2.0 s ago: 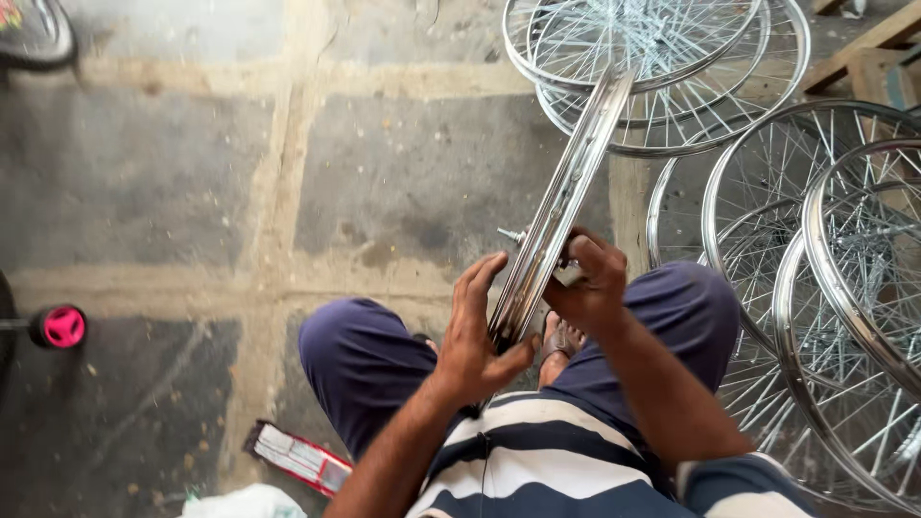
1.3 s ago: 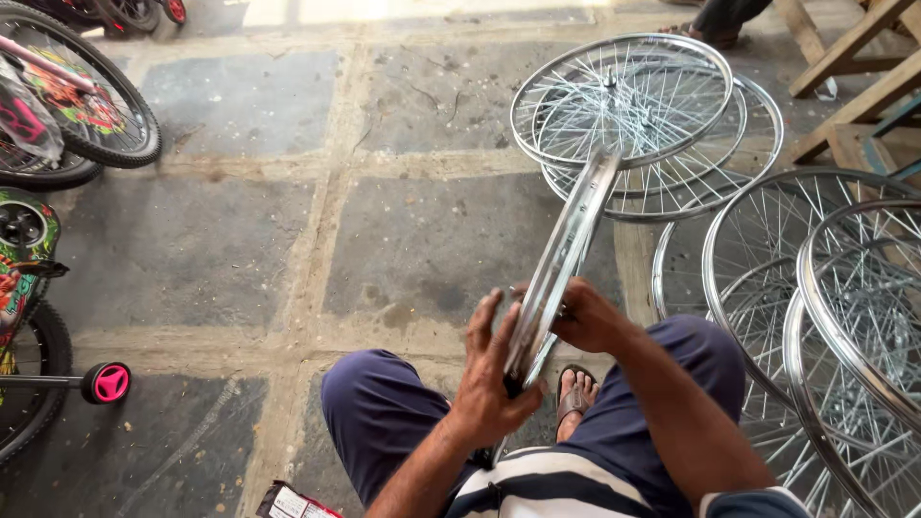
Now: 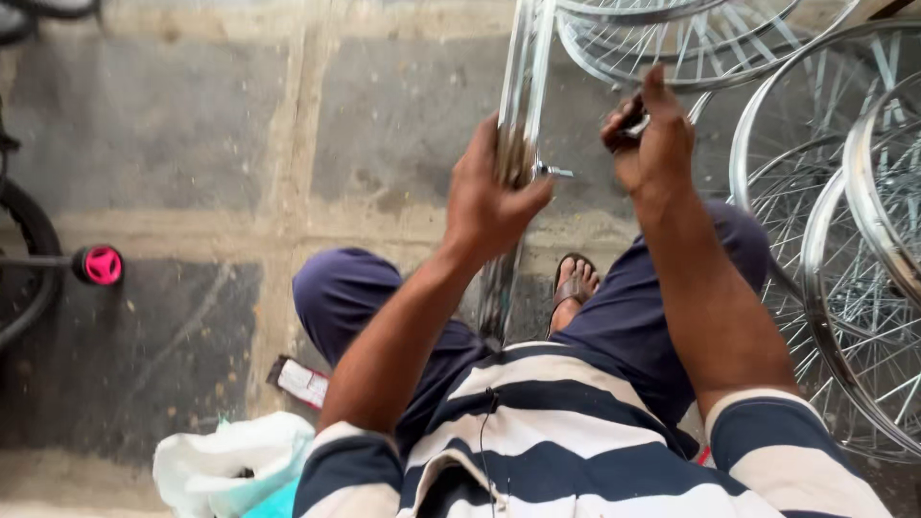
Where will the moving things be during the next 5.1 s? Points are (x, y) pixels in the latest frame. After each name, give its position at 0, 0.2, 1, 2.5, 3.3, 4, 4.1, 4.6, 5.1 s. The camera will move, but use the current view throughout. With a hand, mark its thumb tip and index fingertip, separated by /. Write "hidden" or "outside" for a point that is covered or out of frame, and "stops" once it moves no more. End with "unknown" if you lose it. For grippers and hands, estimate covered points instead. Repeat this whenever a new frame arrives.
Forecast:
chrome spoked bicycle wheel: (518, 161) (531, 169) (535, 154) (517, 151) (494, 165) (559, 116) (589, 91) (617, 81) (575, 65)
small round metal spoke wrench: (633, 127) hidden hidden hidden (520, 162) (556, 155) (585, 139) (600, 129) hidden
left hand: (542, 179)/(511, 126) (571, 157)/(526, 98) (483, 157)/(491, 171) (456, 155)/(464, 171) (442, 144)/(431, 139) (655, 270)/(688, 193) (671, 317)/(704, 244) (563, 245)/(511, 144) (492, 211)/(456, 160)
right hand: (657, 81)/(641, 100) (583, 126)/(578, 127) (552, 131)/(549, 137) (537, 142)/(524, 150) (529, 144)/(530, 160) (598, 94)/(545, 107) (621, 84)/(569, 93) (636, 81)/(595, 85) (660, 57)/(632, 61)

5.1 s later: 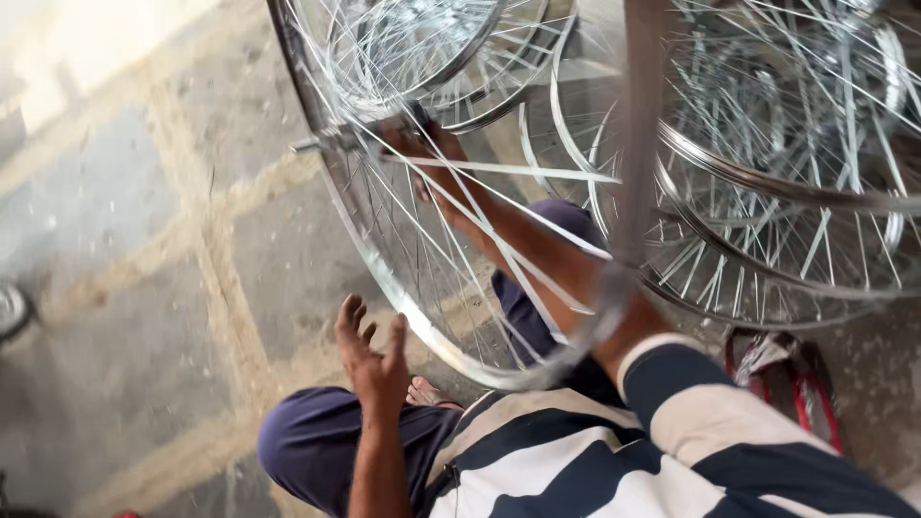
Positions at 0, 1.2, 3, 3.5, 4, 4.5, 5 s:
chrome spoked bicycle wheel: (439, 137) (852, 89) (796, 198) stops
chrome spoked bicycle wheel: (410, 36) (410, 36) (410, 36) (410, 36) (410, 36) outside outside
small round metal spoke wrench: hidden hidden hidden (732, 81) (598, 67) (536, 60) hidden
left hand: (401, 318)/(352, 295) (400, 338)/(389, 325) (147, 516)/(191, 377) (272, 450)/(240, 458) (273, 461)/(251, 472) (293, 466)/(270, 480) (292, 452)/(269, 460)
right hand: (464, 124)/(451, 133) (857, 68)/outside unknown

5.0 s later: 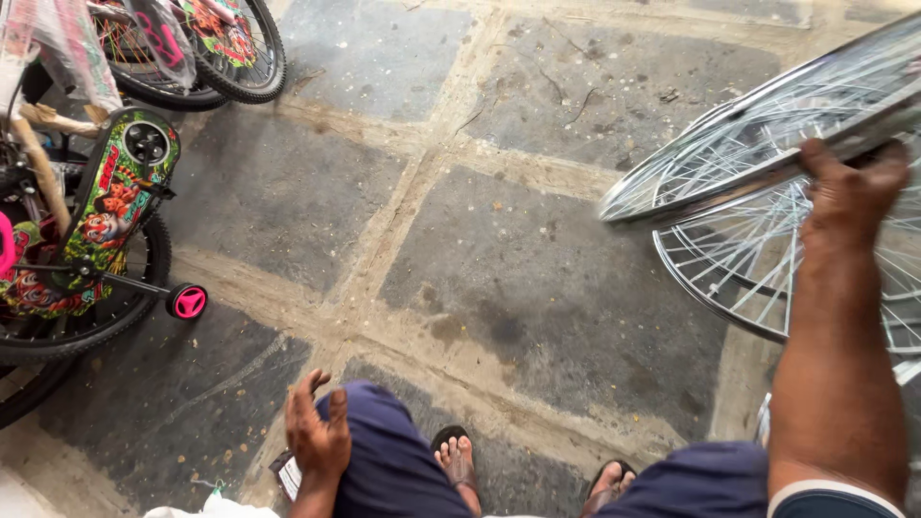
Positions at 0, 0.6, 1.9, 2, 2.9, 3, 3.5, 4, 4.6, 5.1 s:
chrome spoked bicycle wheel: (792, 127) outside (537, 409) (547, 406) (527, 343) (524, 333) (561, 433) (569, 418) (543, 436) (578, 431)
small round metal spoke wrench: hidden hidden hidden hidden (696, 342) hidden hidden hidden (653, 336) (647, 319)
left hand: (340, 390)/(320, 373) (494, 485)/(463, 425) (493, 475)/(469, 430) (493, 478)/(468, 437) (464, 433)/(441, 384) (465, 450)/(439, 401) (506, 465)/(480, 409) (513, 492)/(476, 421) (505, 464)/(492, 390) (534, 480)/(515, 407)
right hand: (804, 151)/(868, 142) (638, 264)/(642, 251) (604, 304)/(619, 304) (609, 298)/(613, 302) (713, 312)/(723, 306) (792, 308)/(801, 305) (613, 300)/(609, 308) (682, 319)/(633, 334) (664, 311)/(669, 314) (657, 315)/(672, 320)

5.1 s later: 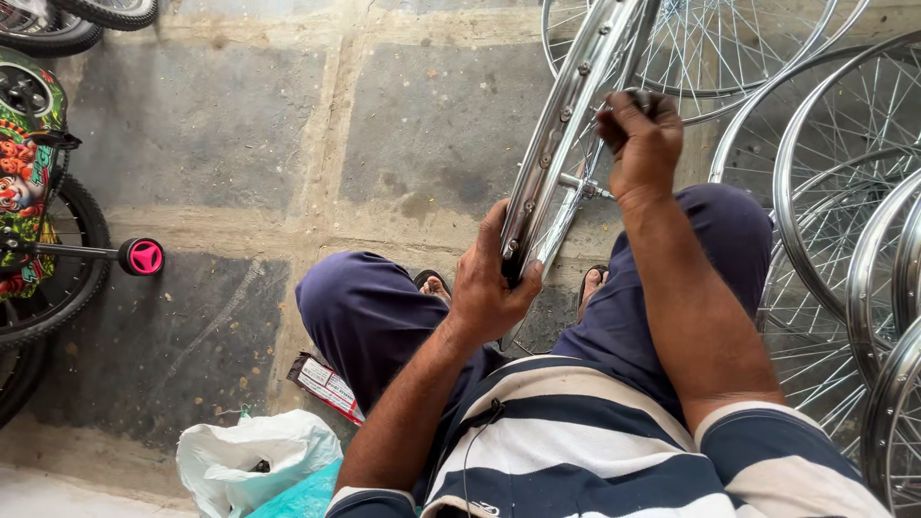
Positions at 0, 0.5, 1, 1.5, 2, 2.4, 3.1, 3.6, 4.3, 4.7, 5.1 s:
chrome spoked bicycle wheel: (568, 173) (564, 174) (552, 187) (539, 191) (518, 210) (509, 205) (494, 203) (496, 206) (490, 198) stops
small round metal spoke wrench: (610, 109) (614, 121) (601, 109) (569, 121) (541, 168) (492, 228) (479, 239) (484, 243) (491, 248) hidden hidden
left hand: (538, 260)/(506, 199) (525, 205)/(535, 209) (491, 203)/(508, 210) (492, 189)/(488, 184) (460, 94)/(490, 101) (437, 106)/(474, 108) (414, 109)/(473, 106) (432, 93)/(490, 92) (434, 90)/(487, 84) (441, 83)/(505, 95) (436, 85)/(505, 85)
right hand: (619, 102)/(634, 103) (602, 121)/(619, 120) (614, 111)/(612, 112) (578, 123)/(578, 124) (545, 178)/(547, 172) (479, 245)/(489, 224) (474, 262)/(478, 239) (482, 259)/(476, 241) (487, 265)/(472, 224) (496, 262)/(483, 225) (503, 268)/(490, 235)

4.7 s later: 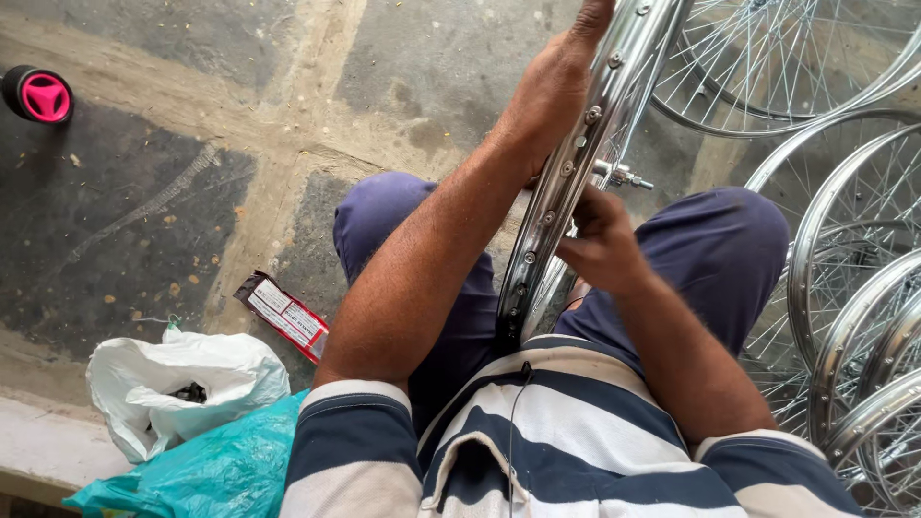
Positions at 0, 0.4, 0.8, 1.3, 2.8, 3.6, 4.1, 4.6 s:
chrome spoked bicycle wheel: (587, 165) (584, 169) (584, 169) (592, 172) (613, 184) (599, 176) (615, 174) (618, 171)
left hand: (592, 12)/(615, 49) (594, 13)/(626, 38) (601, 16)/(620, 61) (607, 25)/(636, 36) (630, 94)/(642, 108) (628, 77)/(644, 90) (639, 78)/(655, 91) (641, 80)/(658, 96)
right hand: (561, 241)/(557, 197) (569, 250)/(562, 210) (567, 245)/(568, 215) (580, 253)/(575, 207) (586, 234)/(591, 194) (589, 238)/(595, 188) (602, 233)/(601, 197) (601, 238)/(606, 192)

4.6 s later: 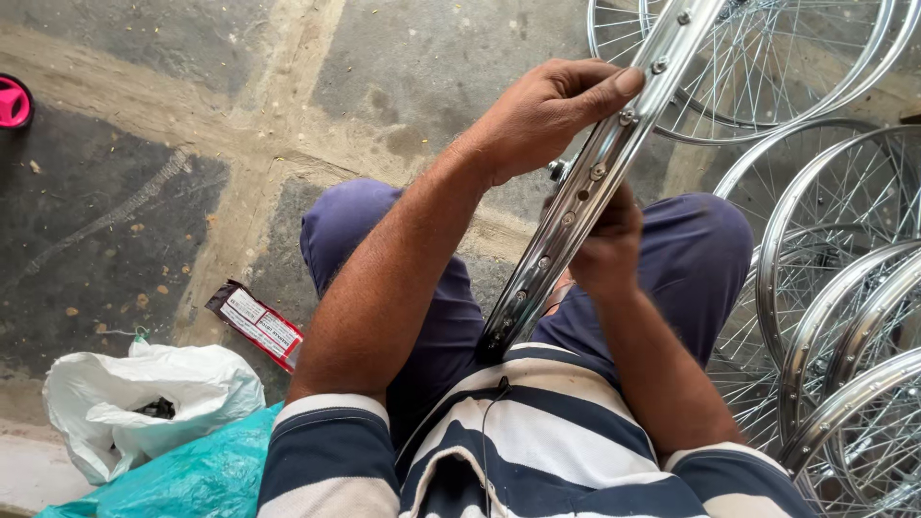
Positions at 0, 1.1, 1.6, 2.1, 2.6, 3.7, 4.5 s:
chrome spoked bicycle wheel: (597, 176) (574, 182) (568, 175) (563, 190) (564, 174) (562, 177) (562, 182)
small round metal spoke wrench: hidden hidden hidden (534, 242) (555, 234) hidden hidden
left hand: (620, 85)/(635, 102) (616, 56)/(635, 15) (575, 79)/(592, 64) (561, 73)/(573, 79) (597, 59)/(611, 67) (608, 38)/(624, 25) (605, 31)/(616, 35)
right hand: (581, 241)/(585, 196) (571, 232)/(560, 208) (544, 222)/(541, 223) (525, 262)/(526, 232) (531, 248)/(534, 208) (561, 253)/(553, 199) (563, 245)/(552, 222)

